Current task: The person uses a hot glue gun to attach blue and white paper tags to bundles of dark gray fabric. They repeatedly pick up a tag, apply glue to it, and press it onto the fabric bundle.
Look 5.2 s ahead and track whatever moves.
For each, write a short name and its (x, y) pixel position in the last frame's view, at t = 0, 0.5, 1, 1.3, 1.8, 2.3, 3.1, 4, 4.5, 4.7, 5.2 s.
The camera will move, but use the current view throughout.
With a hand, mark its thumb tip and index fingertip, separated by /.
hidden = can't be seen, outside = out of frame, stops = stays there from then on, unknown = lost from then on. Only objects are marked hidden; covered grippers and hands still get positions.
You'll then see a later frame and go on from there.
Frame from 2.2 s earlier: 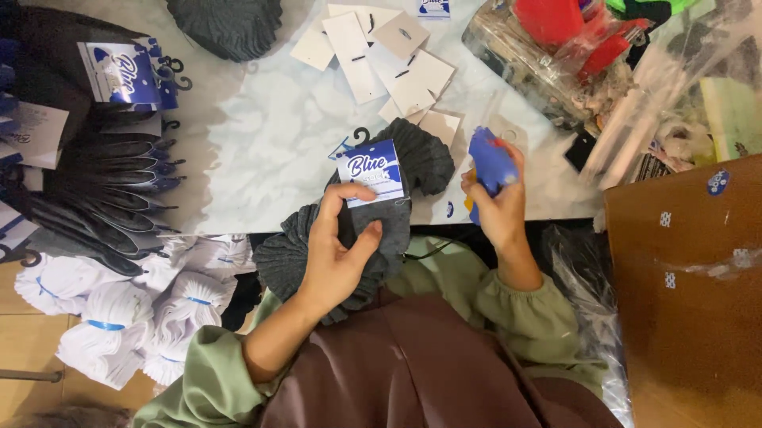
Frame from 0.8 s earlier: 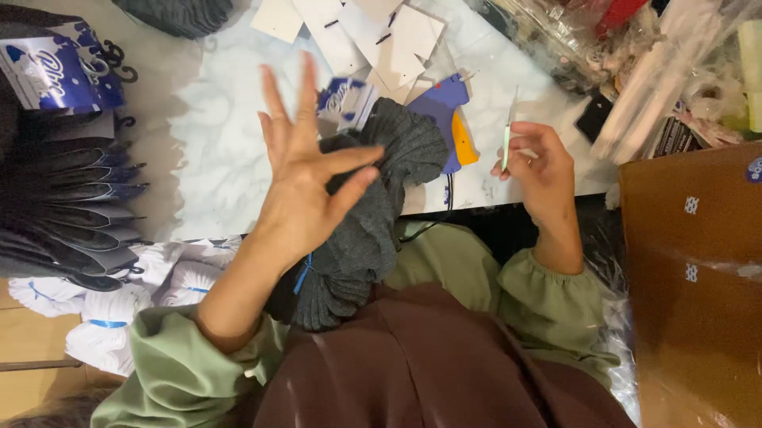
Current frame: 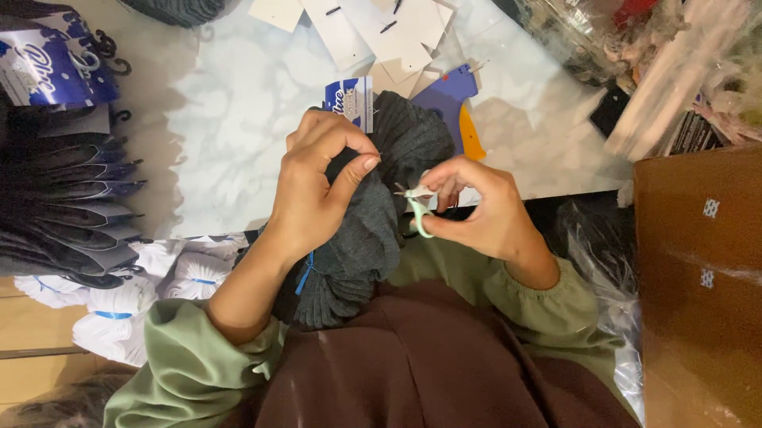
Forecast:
small mint-green scissors: (416, 204) (394, 197) (496, 125) stops
left hand: (375, 153)/(372, 162) (377, 154)/(377, 163) (334, 157)/(316, 152) (359, 201)/(352, 198) (355, 200)/(347, 206) (341, 194)/(342, 198) (359, 212)/(372, 196) (361, 213)/(377, 209) (361, 217)/(368, 221) (361, 220)/(370, 221) (362, 207)/(358, 194)
right hand: (422, 216)/(427, 184) (403, 215)/(404, 176) (494, 137)/(503, 119) (462, 150)/(464, 140) (387, 177)/(388, 176) (395, 178)/(396, 183) (390, 184)/(390, 182) (376, 175)/(378, 170) (384, 152)/(386, 155) (383, 152)/(387, 156) (382, 182)/(375, 181)

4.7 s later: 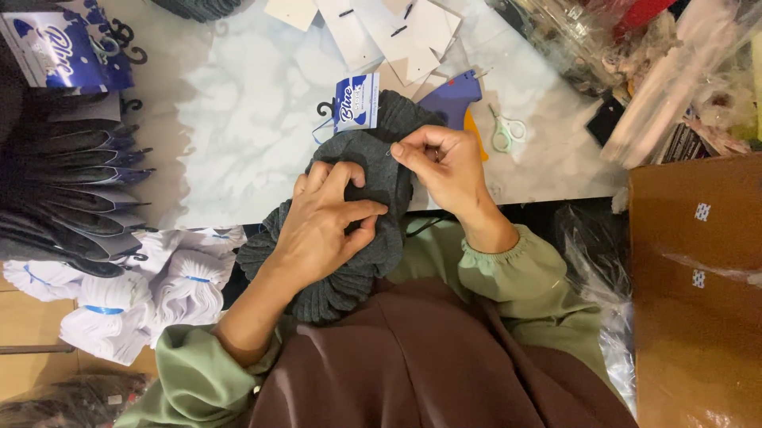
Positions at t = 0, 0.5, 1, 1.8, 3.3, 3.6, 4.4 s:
bundle of dark gray socks: (360, 224) (360, 224) (360, 224) (360, 224) (360, 224) (360, 224) (341, 195)
dark gray sock pair: (381, 220) (376, 226) (375, 225) (375, 220) (320, 291) (325, 342) (325, 342)
blue and white paper tag: (356, 102) (356, 102) (356, 102) (356, 102) (366, 133) (388, 116) (450, 116)
left hand: (370, 214)/(378, 216) (373, 201)/(370, 187) (364, 196)/(359, 197) (376, 209)/(364, 161) (310, 272)/(305, 268) (393, 245)/(379, 236) (322, 178)/(304, 136)
right hand: (394, 149)/(396, 153) (393, 177)/(385, 177) (394, 184)/(402, 155) (401, 179)/(387, 173) (343, 119)/(334, 108) (360, 85)/(360, 91) (502, 90)/(499, 73)

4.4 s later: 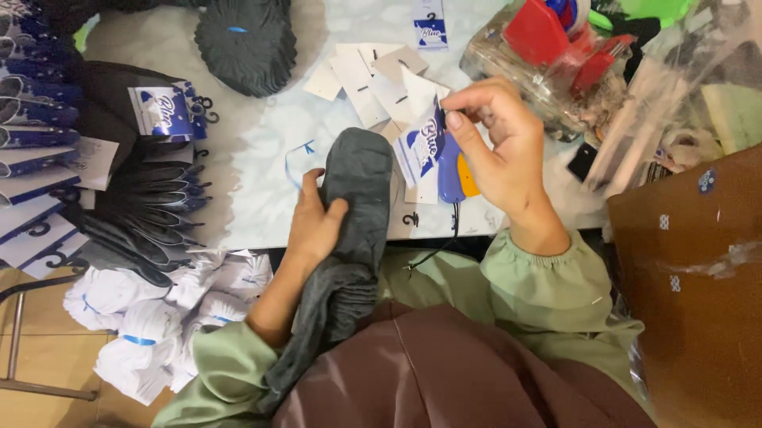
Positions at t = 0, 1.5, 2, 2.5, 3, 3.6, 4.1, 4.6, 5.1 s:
blue tagging gun with orange trigger: (452, 176) (452, 176) (453, 140) (431, 208) (422, 208) (424, 209) (444, 203) (400, 222) (394, 226)
dark gray sock pair: (321, 321) (351, 259) (358, 237) (362, 241) (366, 246) (360, 250) (356, 239) (345, 304) (343, 308)
blue and white paper tag: (423, 133) (399, 189) (367, 163) (373, 163) (389, 169) (371, 161) (337, 153) (421, 239) (419, 251)
short white plastic fastener strip: hidden hidden hidden (393, 197) (386, 190) (391, 184) (416, 175) (396, 189) (465, 162)
left hand: (337, 202)/(325, 171) (383, 196)/(379, 182) (356, 178)/(348, 197) (364, 173)/(357, 195) (371, 196)/(367, 171) (379, 194)/(389, 171) (339, 180)/(353, 172) (408, 244)/(401, 236) (407, 248)/(410, 230)
right hand: (453, 111)/(450, 101) (403, 189)/(411, 133) (446, 165)/(463, 159) (402, 219)/(409, 217) (391, 207)/(401, 213) (398, 200)/(398, 228) (431, 202)/(424, 187) (419, 182)/(399, 174) (464, 155)/(476, 143)

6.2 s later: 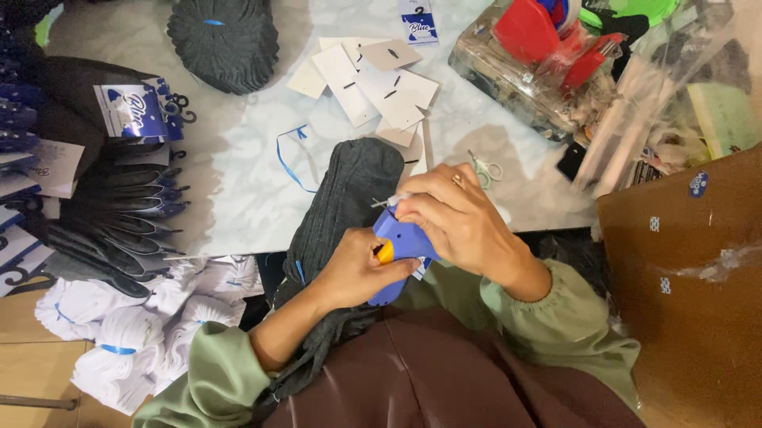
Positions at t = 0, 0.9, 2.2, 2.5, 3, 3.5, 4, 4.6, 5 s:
blue tagging gun with orange trigger: (400, 241) (389, 221) (408, 265) (405, 247) (413, 244) (479, 224) (431, 235) (416, 233) (422, 227)
dark gray sock pair: (339, 323) (328, 317) (324, 335) (322, 335) (324, 334) (358, 262) (351, 251) (344, 252) (342, 254)
blue and white paper tag: (421, 267) (415, 247) (419, 225) (416, 219) (410, 209) (376, 201) (369, 184) (372, 182) (364, 180)
long white plastic fastener strip: hidden hidden (444, 256) (428, 229) (434, 220) (515, 169) (392, 216) (379, 214) (388, 209)
left hand: (413, 260)/(388, 270) (403, 263)/(374, 266) (412, 275)/(405, 251) (409, 265)/(397, 249) (410, 267)/(400, 252) (366, 222)/(357, 237) (357, 204)/(350, 194) (367, 225)/(359, 192) (388, 234)/(385, 202)
right hand: (405, 213)/(402, 211) (514, 131)/(529, 111) (437, 245)/(435, 249) (413, 262)/(410, 203) (406, 268)/(411, 233) (484, 238)/(463, 215) (399, 238)/(409, 235) (386, 230)/(400, 239) (393, 221)/(400, 247)

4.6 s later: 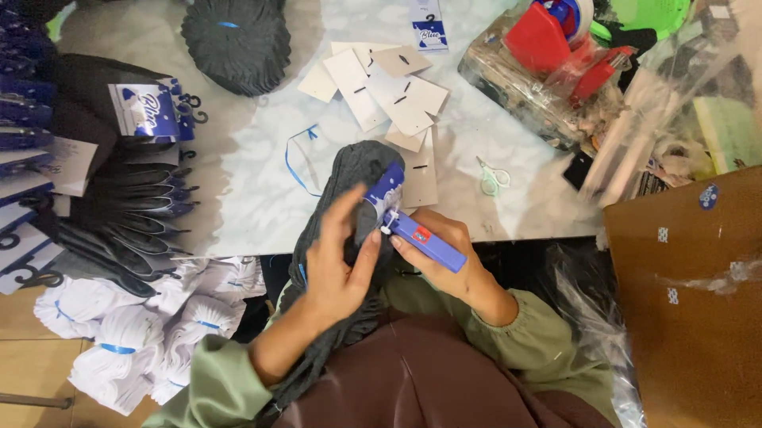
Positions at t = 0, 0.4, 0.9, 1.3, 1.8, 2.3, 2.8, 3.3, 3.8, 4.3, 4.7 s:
blue tagging gun with orange trigger: (426, 241) (431, 234) (504, 212) (444, 167) (467, 175) (544, 200) (466, 219) (473, 204) (426, 243) (417, 233) (420, 230)
dark gray sock pair: (363, 262) (360, 263) (331, 256) (344, 319) stops
dark gray sock pair: hidden hidden hidden (360, 198) (361, 196) (383, 221) (371, 234) (376, 237) (367, 238) stops
blue and white paper tag: (385, 190) (376, 188) (317, 185) (341, 380) stops
blue and white paper tag: (419, 169) (419, 169) (419, 169) (423, 167) (433, 186) (461, 197) (408, 238) (409, 213) (373, 186) (384, 186) (376, 180)
long white plastic fastener strip: (389, 221) (398, 216) (480, 186) (506, 186) (541, 187) (589, 188) (434, 203) (449, 178) (386, 226) (378, 212) (386, 209)
left hand: (379, 233)/(372, 200) (400, 242)/(398, 210) (294, 211)/(283, 171) (350, 210)/(334, 193) (343, 199)/(334, 200) (393, 224)/(397, 198) (396, 248)/(393, 210) (386, 222)/(387, 212) (356, 201)/(357, 203) (370, 221)/(365, 195) (373, 218)/(386, 197)
right hand: (396, 238)/(410, 247) (403, 228)/(409, 255) (474, 196)/(468, 220) (435, 180)/(450, 164) (448, 183)/(457, 170) (469, 187)/(476, 181) (417, 224)/(434, 195) (421, 215)/(445, 188) (394, 241)/(409, 241) (387, 231)/(396, 235) (398, 221)/(396, 248)

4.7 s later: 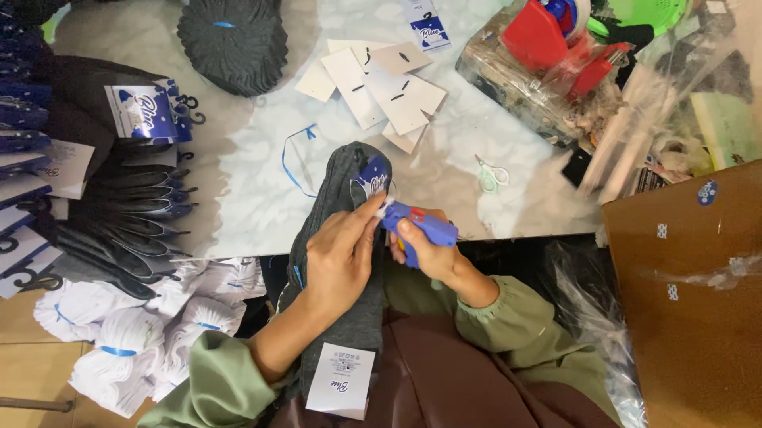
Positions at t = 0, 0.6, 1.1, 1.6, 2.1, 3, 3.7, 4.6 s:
blue tagging gun with orange trigger: (419, 228) (487, 182) (446, 187) (415, 138) (493, 95) (478, 207) (457, 202) (418, 229)
dark gray sock pair: (363, 232) (362, 241) (374, 246) (355, 290) stops
dark gray sock pair: hidden hidden hidden (360, 187) (355, 198) (374, 218) (372, 227) (356, 227)
blue and white paper tag: (374, 178) (372, 201) (394, 225) (342, 346) stops
blue and white paper tag: (398, 99) (398, 99) (398, 99) (396, 92) (438, 122) (409, 206) (402, 211) (358, 175)
blue and white paper tag: (355, 87) (355, 87) (355, 87) (355, 87) (405, 145) (418, 139) stops
long white plastic fastener strip: (385, 208) (454, 153) (415, 168) (463, 94) (493, 47) (461, 178) (426, 186) (374, 214)
left hand: (372, 217)/(385, 196) (355, 221)/(334, 166) (375, 238)/(371, 225) (341, 203)/(344, 211) (339, 205)/(333, 201) (398, 209)/(402, 186) (386, 217)/(384, 187) (343, 186)/(343, 186)
right hand: (397, 220)/(395, 247) (443, 190)/(452, 197) (393, 190)/(405, 201) (428, 136)/(422, 122) (455, 101)/(468, 92) (413, 209)/(417, 198) (402, 217)/(429, 175) (390, 229)/(406, 225)

